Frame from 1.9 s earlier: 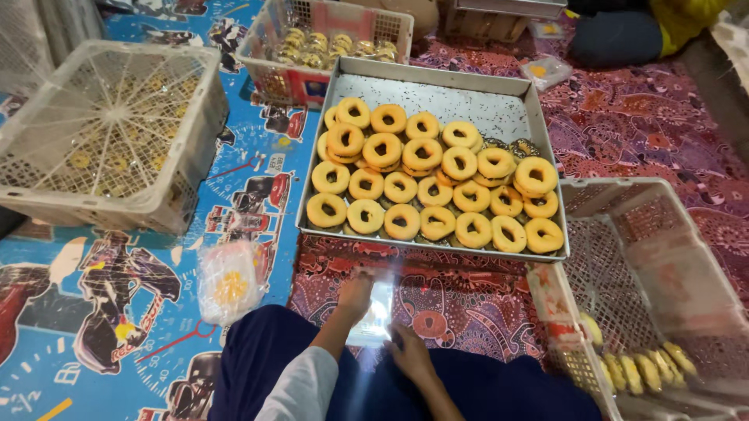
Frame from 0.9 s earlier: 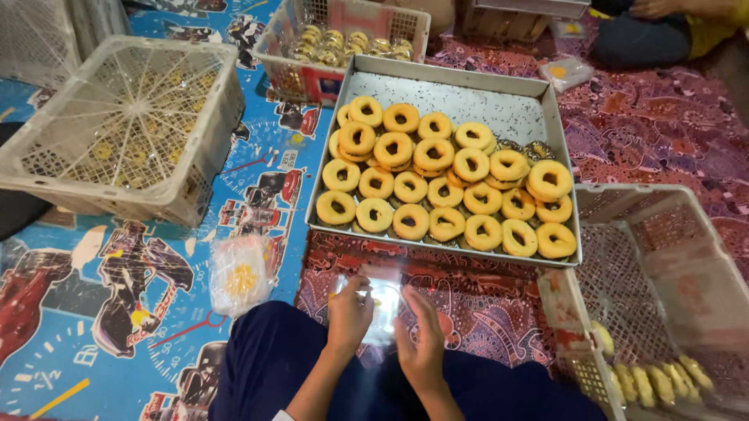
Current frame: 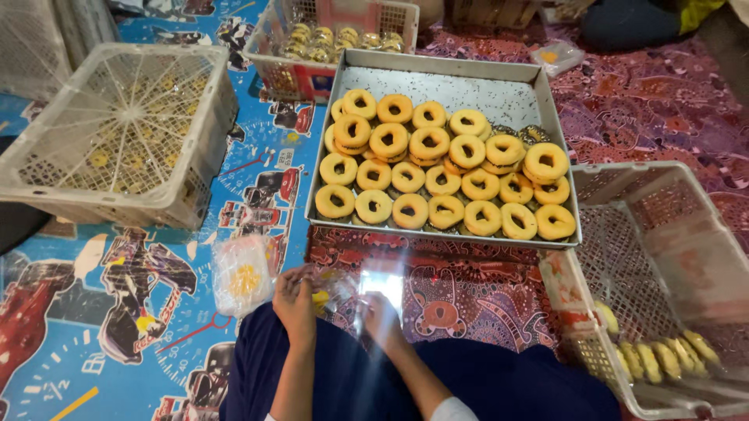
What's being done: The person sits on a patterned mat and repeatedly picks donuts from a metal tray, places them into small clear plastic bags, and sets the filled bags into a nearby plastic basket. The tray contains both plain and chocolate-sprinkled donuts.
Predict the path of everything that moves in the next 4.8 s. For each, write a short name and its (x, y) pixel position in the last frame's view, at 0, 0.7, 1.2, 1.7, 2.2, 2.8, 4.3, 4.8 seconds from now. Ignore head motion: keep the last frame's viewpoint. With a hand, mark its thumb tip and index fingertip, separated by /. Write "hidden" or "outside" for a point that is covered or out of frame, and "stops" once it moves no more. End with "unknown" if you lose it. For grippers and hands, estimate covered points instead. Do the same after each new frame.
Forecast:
clear plastic bag with yellow logo: (331, 292) (335, 282) hidden hidden hidden hidden (376, 308) (373, 315)
left hand: (306, 278)/(303, 271) (313, 276)/(311, 269) (330, 286)/(330, 276) (342, 292)/(343, 281) (344, 283)/(344, 272) (361, 287)/(358, 278) (363, 290)/(359, 279) (370, 296)/(369, 286)
right hand: (361, 306)/(360, 298) (361, 283)/(363, 283) (398, 295)/(400, 263) (401, 297)/(412, 267) (391, 283)/(401, 266) (395, 294)/(397, 279) (382, 307)/(375, 297) (384, 316)/(383, 311)

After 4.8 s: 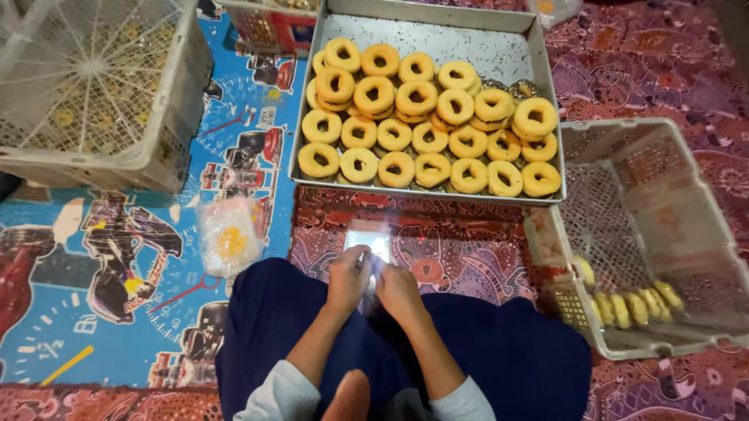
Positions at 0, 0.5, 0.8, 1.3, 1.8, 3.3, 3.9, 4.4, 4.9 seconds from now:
chocolate-sprinkled donut: (359, 165) (359, 165) (359, 165) (363, 167) (369, 219) (286, 323) (281, 321) (287, 360) (281, 311)
clear plastic bag with yellow logo: (371, 275) (376, 251) (376, 252) (309, 220) (314, 222) (298, 322) (286, 323) (286, 350) (283, 312)
left hand: (369, 256)/(367, 246) (389, 273)/(389, 262) (390, 265)/(378, 228) (287, 205)/(297, 204) (277, 209)/(301, 197) (276, 295)/(292, 299) (284, 313)/(259, 295) (244, 335)/(259, 335) (250, 321)/(252, 325)
right hand: (382, 276)/(381, 271) (388, 268)/(385, 242) (381, 260)/(382, 232) (364, 181)/(387, 162) (376, 247)/(395, 203) (288, 307)/(277, 293) (319, 318)/(311, 306) (303, 320)/(304, 320) (309, 310)/(312, 311)

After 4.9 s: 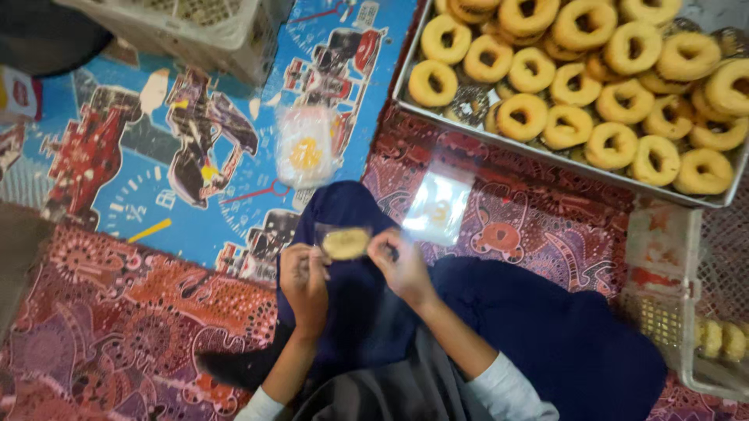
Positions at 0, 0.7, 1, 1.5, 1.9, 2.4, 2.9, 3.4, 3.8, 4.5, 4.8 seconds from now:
chocolate-sprinkled donut: (345, 243) (467, 237) (504, 235) stops
chocolate-sprinkled donut: (433, 83) (433, 83) (433, 83) (433, 83) (439, 82) (417, 165) (395, 208) (359, 255) (360, 255) (362, 253) (363, 211)
clear plastic bag with yellow logo: (345, 242) (467, 237) (504, 235) stops
clear plastic bag with yellow logo: hidden (446, 203) (462, 192) (414, 152) (362, 127) (396, 134) (396, 198) (359, 252) (366, 254) (362, 243) (363, 213)
left hand: (316, 249)/(318, 253) (448, 199)/(453, 196) (463, 180)/(457, 145) (399, 152)/(377, 126) (329, 106)/(346, 108) (348, 121)/(394, 93) (422, 240)/(423, 215) (346, 241)/(351, 234) (357, 253)/(365, 238) (333, 229)/(349, 229) (337, 229)/(344, 222)
right hand: (374, 250)/(376, 251) (496, 199)/(511, 192) (475, 195)/(479, 182) (421, 181)/(418, 158) (420, 89)/(462, 48) (412, 187)/(441, 147) (425, 219)/(417, 191) (362, 268)/(369, 265) (372, 252)/(361, 224) (386, 236)/(374, 229) (386, 213)/(381, 213)

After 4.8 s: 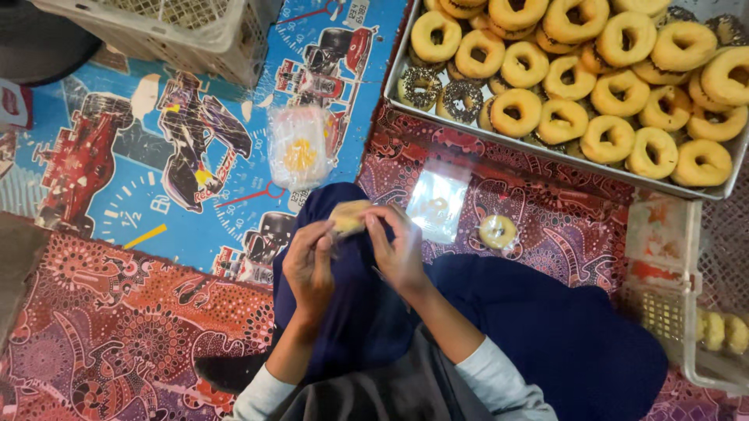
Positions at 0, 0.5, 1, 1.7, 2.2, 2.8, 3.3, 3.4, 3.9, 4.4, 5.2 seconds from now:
chocolate-sprinkled donut: (350, 216) (351, 261) (358, 258) (397, 250) (530, 243) stops
clear plastic bag with yellow logo: (350, 219) (351, 252) (358, 248) (397, 248) (530, 243) stops
clear plastic bag with yellow logo: hidden hidden hidden hidden hidden hidden (435, 194) (432, 195) (453, 190) (485, 189) (475, 202)
left hand: (324, 235)/(331, 228) (316, 238)/(322, 231) (322, 239)/(331, 239) (381, 263)/(376, 263) (466, 221)/(479, 208) (538, 123)/(538, 102) (434, 191)/(441, 170) (433, 189)/(435, 179) (458, 184)/(433, 161) (470, 197)/(474, 184) (462, 190)/(464, 180)
right hand: (373, 218)/(368, 217) (367, 237)/(365, 232) (374, 227)/(371, 228) (412, 257)/(417, 243) (487, 224)/(498, 190) (597, 131)/(600, 114) (484, 207)/(486, 197) (474, 202)/(476, 194) (487, 181)/(483, 175) (489, 205)/(487, 198) (494, 212)/(493, 204)

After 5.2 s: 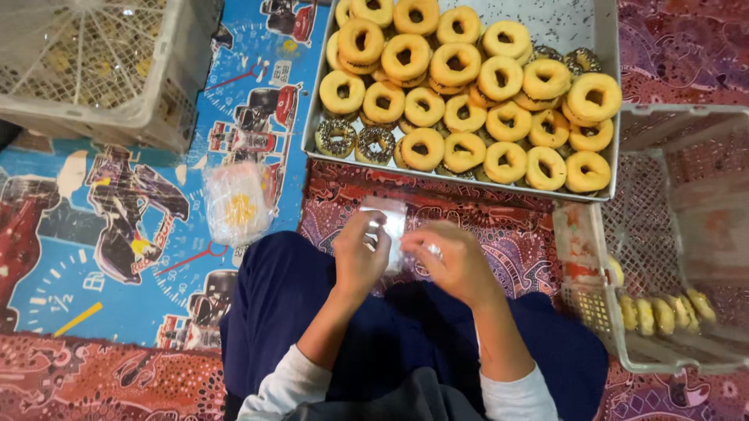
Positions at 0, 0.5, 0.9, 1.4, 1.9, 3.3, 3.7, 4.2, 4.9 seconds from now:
chocolate-sprinkled donut: (423, 149) (423, 149) (423, 149) (424, 148) (370, 229) (360, 244) (319, 290) (276, 317) (316, 279)
clear plastic bag with yellow logo: (392, 237) (403, 237) (391, 210) (332, 201) (334, 204) (350, 240) (322, 288) (282, 293) (317, 275)
left hand: (382, 228)/(382, 218) (390, 227)/(389, 222) (395, 235)/(355, 192) (302, 183)/(325, 183) (292, 195)/(325, 165) (381, 313)/(366, 276) (314, 301)/(306, 297) (267, 297)/(273, 289) (319, 287)/(308, 265)
right hand: (405, 244)/(403, 237) (431, 226)/(424, 211) (399, 235)/(406, 198) (409, 155)/(439, 136) (364, 257)/(391, 216) (374, 267)/(377, 237) (334, 288)/(334, 274) (277, 311)/(270, 296) (329, 279)/(321, 257)

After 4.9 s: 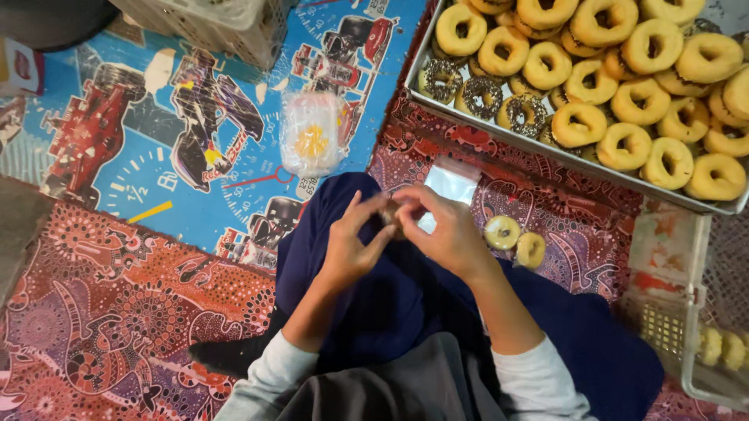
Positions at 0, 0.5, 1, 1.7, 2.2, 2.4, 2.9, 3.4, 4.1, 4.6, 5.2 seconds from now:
chocolate-sprinkled donut: (502, 232) (502, 232) (502, 232) (502, 232) (502, 232) (502, 232) (505, 218) (493, 221) (562, 237) outside hidden
chocolate-sprinkled donut: (530, 249) (530, 249) (530, 249) (530, 249) (530, 249) (530, 249) (525, 240) (496, 271) (562, 249) outside hidden
chocolate-sprinkled donut: (392, 219) (356, 264) (352, 241) (363, 242) (361, 219) (379, 222) (540, 236) (499, 258) (569, 244) outside hidden
clear plastic bag with yellow logo: (502, 232) (502, 232) (502, 232) (502, 232) (502, 232) (502, 232) (505, 218) (493, 221) (562, 233) outside hidden
clear plastic bag with yellow logo: (530, 249) (530, 249) (530, 249) (530, 249) (530, 249) (530, 249) (525, 240) (496, 271) (562, 249) outside hidden
clear plastic bag with yellow logo: (391, 215) (357, 253) (350, 234) (360, 232) (360, 218) (375, 222) (537, 236) (494, 259) (555, 242) outside hidden
left hand: (389, 228)/(384, 203) (346, 228)/(351, 217) (323, 229)/(328, 212) (337, 224)/(346, 221) (327, 226)/(330, 229) (357, 242)/(355, 244) (503, 217)/(486, 196) (496, 219)/(490, 211) (550, 218)/(551, 210) (510, 209)/(507, 197) (446, 183)/(451, 165)
right hand: (403, 222)/(401, 198) (377, 221)/(375, 204) (406, 224)/(408, 219) (375, 218)/(372, 214) (390, 227)/(390, 230) (396, 240)/(396, 239) (539, 231)/(555, 229) (505, 243)/(518, 238) (570, 233)/(599, 215) outside (746, 262)/outside

